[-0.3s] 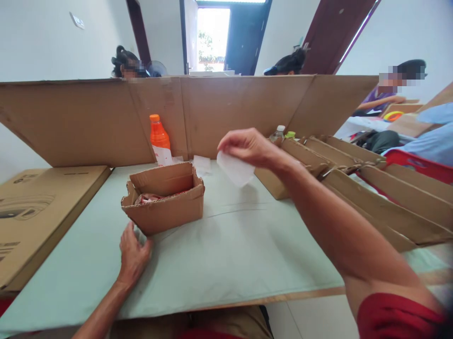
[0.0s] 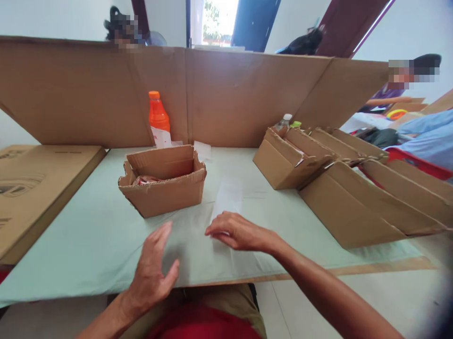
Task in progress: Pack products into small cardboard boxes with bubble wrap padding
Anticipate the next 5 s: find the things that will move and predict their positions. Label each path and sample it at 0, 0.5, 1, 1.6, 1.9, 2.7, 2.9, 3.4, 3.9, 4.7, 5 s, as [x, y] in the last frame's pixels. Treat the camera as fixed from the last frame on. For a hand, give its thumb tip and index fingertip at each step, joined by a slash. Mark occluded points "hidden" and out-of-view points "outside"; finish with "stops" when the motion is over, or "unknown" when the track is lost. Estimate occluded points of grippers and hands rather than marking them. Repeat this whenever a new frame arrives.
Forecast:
strip of bubble wrap: [227, 205] [225, 232] [224, 227] [225, 219] [224, 218] [219, 225] [217, 221] [216, 234] [216, 249] [214, 257] [221, 239]
left hand: [174, 257]/[171, 229] [212, 292]/[226, 271] [209, 285]/[224, 268] [216, 260]/[221, 240] [212, 239]/[211, 219] [211, 250]/[215, 234] [210, 242]/[213, 226] [206, 249]/[209, 235] [207, 252]/[210, 239] [208, 260]/[201, 229] [169, 210]/[168, 186]
right hand: [215, 235]/[205, 236] [225, 222]/[218, 209] [247, 202]/[242, 190] [237, 258]/[230, 257] [249, 248]/[247, 234] [241, 251]/[233, 242] [233, 256]/[226, 249] [232, 259]/[226, 248] [230, 261]/[224, 250] [221, 266]/[217, 243] [226, 240]/[225, 240]

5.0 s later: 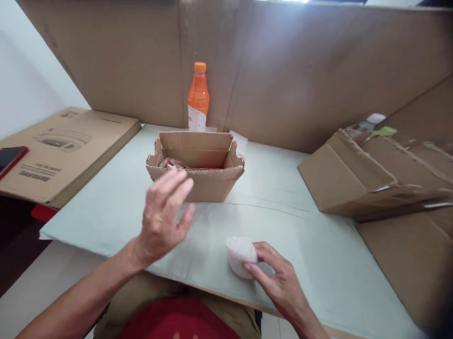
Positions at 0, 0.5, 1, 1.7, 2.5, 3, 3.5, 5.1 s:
small open cardboard box with red snack packets: [196, 168] [196, 168] [196, 168] [213, 169] [306, 244] [364, 256] [428, 270] [428, 270]
strip of bubble wrap: [241, 255] [236, 166] [200, 170] outside stops
left hand: [191, 207]/[197, 181] [167, 198]/[179, 186] [166, 194]/[173, 178] [185, 189]/[179, 172] [248, 231]/[241, 212] [288, 299]/[306, 274] [237, 244]/[252, 236] [227, 165]/[225, 155]
right hand: [247, 259]/[246, 258] [225, 155]/[224, 157] [203, 161]/[199, 165] [240, 195]/[240, 189] [318, 294]/[380, 277] unknown

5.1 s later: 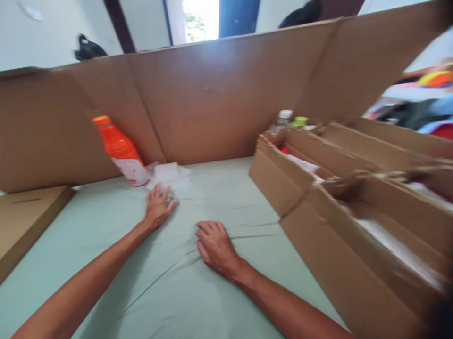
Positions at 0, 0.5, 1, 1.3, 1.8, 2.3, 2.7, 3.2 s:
strip of bubble wrap: [396, 250] [396, 250] [396, 250] [396, 250] [396, 250] [373, 239] outside [268, 291]
right hand: [195, 242]/[194, 238] [184, 246]/[190, 242] [183, 257]/[191, 242] [193, 280]/[201, 254] unknown

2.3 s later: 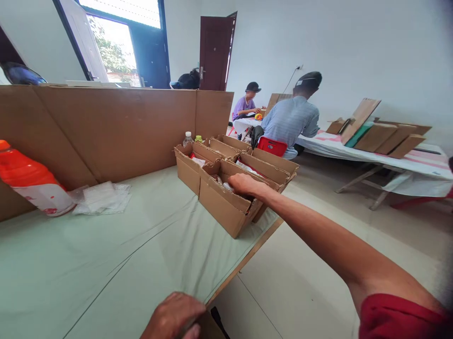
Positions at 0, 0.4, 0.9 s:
strip of bubble wrap: [229, 186] [209, 210] [184, 223]
left hand: [194, 314]/[210, 299] [210, 207]/[202, 191] [186, 220]/[184, 214]
right hand: [236, 186]/[234, 188] [230, 183]/[227, 186] [249, 172]/[249, 174]

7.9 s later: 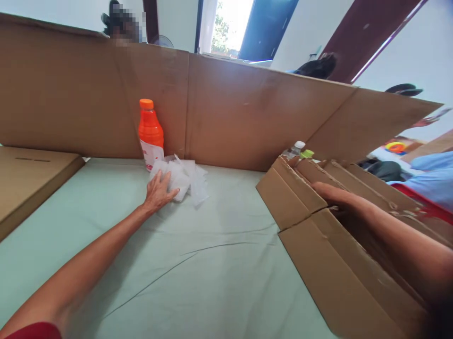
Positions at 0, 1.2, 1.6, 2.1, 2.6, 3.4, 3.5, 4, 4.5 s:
smartphone in red case: hidden hidden outside hidden hidden [103, 253] [108, 247] [105, 247] [102, 248]
left hand: [176, 189]/[169, 173] [175, 186]/[173, 173] [137, 193]/[131, 174] unknown
right hand: [307, 189]/[307, 194] [179, 173]/[181, 163] [183, 204]/[185, 195] [184, 205]/[189, 199] [183, 202]/[185, 197] [120, 251]/[115, 238] [125, 246]/[120, 235] [135, 237]/[137, 225] [133, 240]/[135, 226]

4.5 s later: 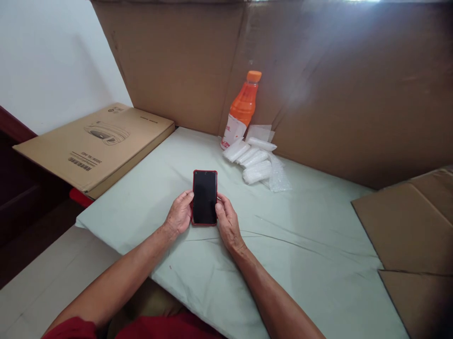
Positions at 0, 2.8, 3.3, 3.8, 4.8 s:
small open cardboard box with red snack packets: [421, 306] [421, 306] [421, 306] outside [254, 202]
right hand: [218, 202]/[215, 193] [216, 202]/[214, 196] [422, 277]/outside outside [306, 219]/[289, 215]

